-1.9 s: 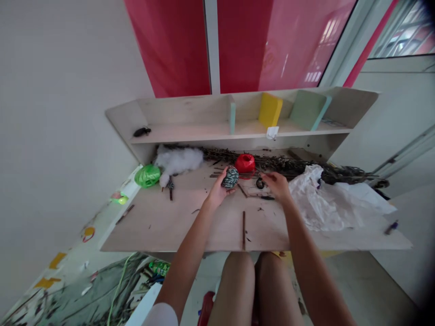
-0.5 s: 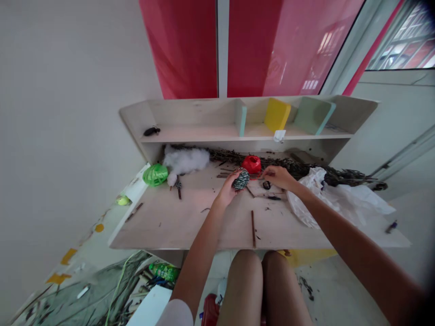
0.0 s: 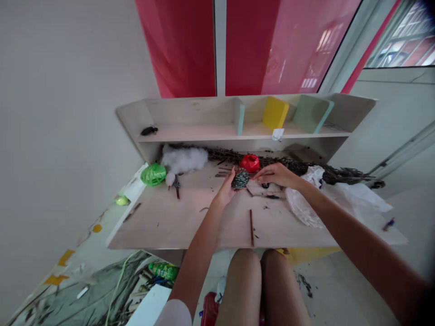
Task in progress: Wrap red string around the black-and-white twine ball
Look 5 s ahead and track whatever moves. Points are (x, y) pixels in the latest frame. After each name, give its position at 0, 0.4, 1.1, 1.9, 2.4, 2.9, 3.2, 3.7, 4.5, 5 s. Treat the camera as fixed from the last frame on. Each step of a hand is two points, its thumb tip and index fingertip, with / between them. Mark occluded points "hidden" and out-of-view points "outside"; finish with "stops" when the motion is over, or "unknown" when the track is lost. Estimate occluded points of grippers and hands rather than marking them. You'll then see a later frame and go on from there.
black-and-white twine ball: (241, 179) (243, 182) (248, 184) (244, 179) (243, 178) (243, 178) (244, 180) (247, 187) (234, 180) (239, 180)
thin red string: (251, 178) (251, 177) (248, 177) (258, 174) (252, 182) (258, 175) (261, 169) (256, 175) (238, 171) (236, 179)
left hand: (235, 171)/(236, 167) (243, 175)/(239, 173) (244, 176)/(242, 175) (236, 174)/(238, 172) (235, 174)/(237, 171) (236, 174)/(237, 171) (238, 173)/(239, 169) (242, 178)/(247, 175) (227, 170)/(234, 168) (232, 171)/(235, 168)
right hand: (259, 180)/(256, 179) (258, 179)/(254, 178) (257, 178)/(253, 177) (266, 171)/(263, 170) (254, 185)/(255, 189) (267, 170)/(269, 177) (272, 163)/(271, 170) (263, 171)/(263, 177) (308, 169)/(311, 179) (315, 159)/(313, 164)

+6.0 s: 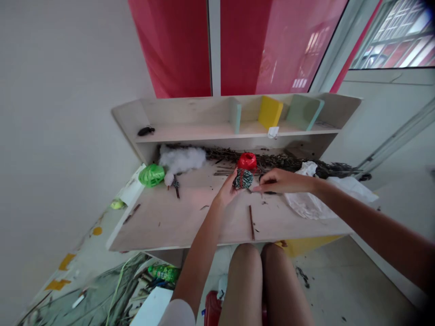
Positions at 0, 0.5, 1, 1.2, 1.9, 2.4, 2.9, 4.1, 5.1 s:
black-and-white twine ball: (243, 178) (249, 184) (254, 190) (254, 190) (257, 192) (243, 175) (237, 175) (236, 173) (258, 191)
thin red string: (243, 179) (248, 181) (253, 183) (254, 184) (261, 187) (249, 178) (245, 185) (248, 181) (262, 187)
left hand: (237, 171)/(240, 168) (245, 174)/(248, 175) (256, 186)/(254, 180) (258, 191)/(255, 180) (259, 200)/(262, 187) (241, 176)/(240, 170) (237, 171)/(236, 166) (232, 169)/(231, 165) (260, 196)/(261, 186)
right hand: (258, 193)/(263, 197) (249, 183)/(255, 188) (248, 180)/(255, 186) (249, 180)/(256, 186) (253, 175)/(256, 177) (251, 180)/(251, 184) (249, 192)/(251, 197) (256, 183)/(254, 191) (260, 176)/(264, 182)

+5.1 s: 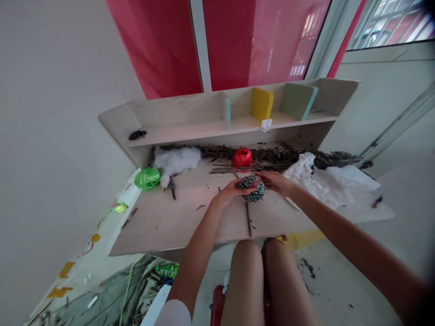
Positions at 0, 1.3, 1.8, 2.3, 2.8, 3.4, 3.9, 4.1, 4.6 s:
black-and-white twine ball: (252, 188) (242, 179) (243, 180) (241, 177) (236, 176) (223, 172) (226, 170) (230, 172) (233, 174)
thin red string: (257, 184) (250, 178) (248, 178) (241, 183) (243, 184) (234, 170) (238, 170) (241, 170) (244, 170)
slim dark pointed tool: (263, 194) (263, 194) (263, 194) (262, 201) (262, 208) (249, 189) stops
left hand: (253, 193)/(255, 183) (252, 184)/(244, 173) (247, 177)/(243, 174) (240, 173)/(240, 173) (229, 169)/(231, 166) (214, 168)/(227, 169) (217, 167)/(231, 168) (221, 166)/(234, 169) (225, 166)/(236, 168)
right hand: (254, 173)/(259, 178) (254, 178)/(255, 186) (251, 180)/(250, 187) (243, 188)/(245, 196) (249, 186)/(248, 193) (238, 170)/(240, 175) (240, 169)/(243, 176) stops

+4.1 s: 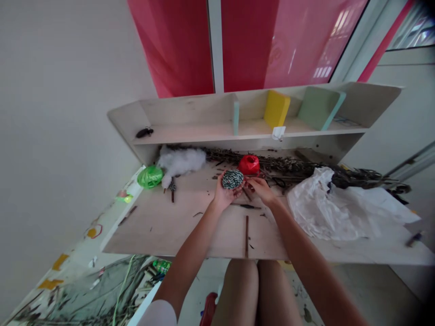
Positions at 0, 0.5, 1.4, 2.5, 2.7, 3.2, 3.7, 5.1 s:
black-and-white twine ball: (232, 180) (236, 183) (236, 182) (243, 191) (246, 194) (236, 181) (234, 180) (227, 175)
left hand: (224, 173)/(237, 178) (228, 174)/(239, 176) (230, 174)/(240, 175) (237, 180)/(248, 182) (243, 184)/(250, 184) (244, 187)/(236, 170) (242, 185)/(234, 169) (225, 169)/(224, 169)
right hand: (246, 179)/(247, 185) (246, 177)/(248, 184) (249, 173)/(251, 183) (251, 172)/(256, 184) (252, 172)/(257, 183) (253, 171)/(253, 181) (249, 178)/(246, 179) (242, 183)/(240, 188)

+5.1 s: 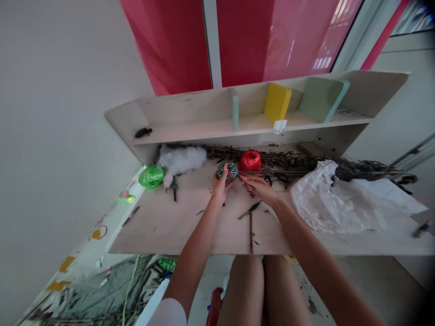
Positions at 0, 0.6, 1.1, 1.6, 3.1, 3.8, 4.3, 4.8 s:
black-and-white twine ball: (228, 172) (229, 172) (226, 173) (243, 185) (236, 177) (234, 175) stops
thin red string: (238, 176) (239, 175) (239, 175) (252, 180) (246, 174) (245, 177) (237, 177) (234, 178)
left hand: (226, 166)/(226, 166) (220, 166)/(232, 167) (217, 169)/(233, 171) (246, 180)/(245, 176) (246, 181)/(233, 167) (243, 176)/(231, 168) (228, 169)/(227, 169) (221, 167)/(230, 167)
right hand: (244, 179)/(242, 185) (245, 178)/(244, 183) (246, 177)/(245, 181) (248, 175)/(249, 181) (253, 173)/(249, 176) (248, 178)/(246, 182) (244, 181)/(242, 188) (242, 185)/(240, 190)

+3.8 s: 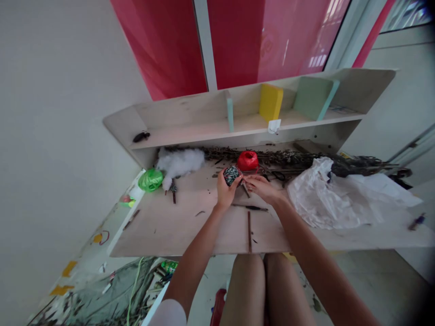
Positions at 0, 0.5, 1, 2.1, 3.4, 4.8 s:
black-and-white twine ball: (232, 176) (230, 175) (230, 175) (225, 175) (238, 182) (246, 190)
thin red string: (242, 177) (235, 178) (232, 178) (239, 177) (249, 179) hidden
left hand: (240, 176)/(228, 169) (225, 170)/(224, 170) (218, 168)/(228, 168) (215, 170)/(230, 171) (230, 171)/(240, 174) (242, 178)/(246, 180)
right hand: (245, 178)/(244, 182) (241, 181)/(239, 188) (239, 185)/(238, 190) (243, 181)/(244, 183) (246, 178)/(250, 181) unknown

